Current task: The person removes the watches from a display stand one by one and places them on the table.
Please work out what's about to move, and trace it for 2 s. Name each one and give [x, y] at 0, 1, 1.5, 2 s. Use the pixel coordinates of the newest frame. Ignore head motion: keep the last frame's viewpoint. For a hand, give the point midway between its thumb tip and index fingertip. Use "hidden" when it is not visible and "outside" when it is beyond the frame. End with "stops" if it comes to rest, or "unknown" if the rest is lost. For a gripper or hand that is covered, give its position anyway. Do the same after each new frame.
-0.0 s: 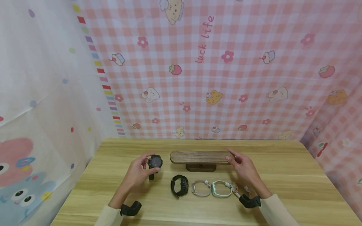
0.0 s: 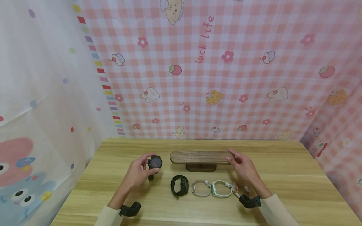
black round-faced watch: [156, 163] [158, 178] [160, 181] [161, 183]
left hand: [158, 160] [162, 174] [165, 177] [166, 179]

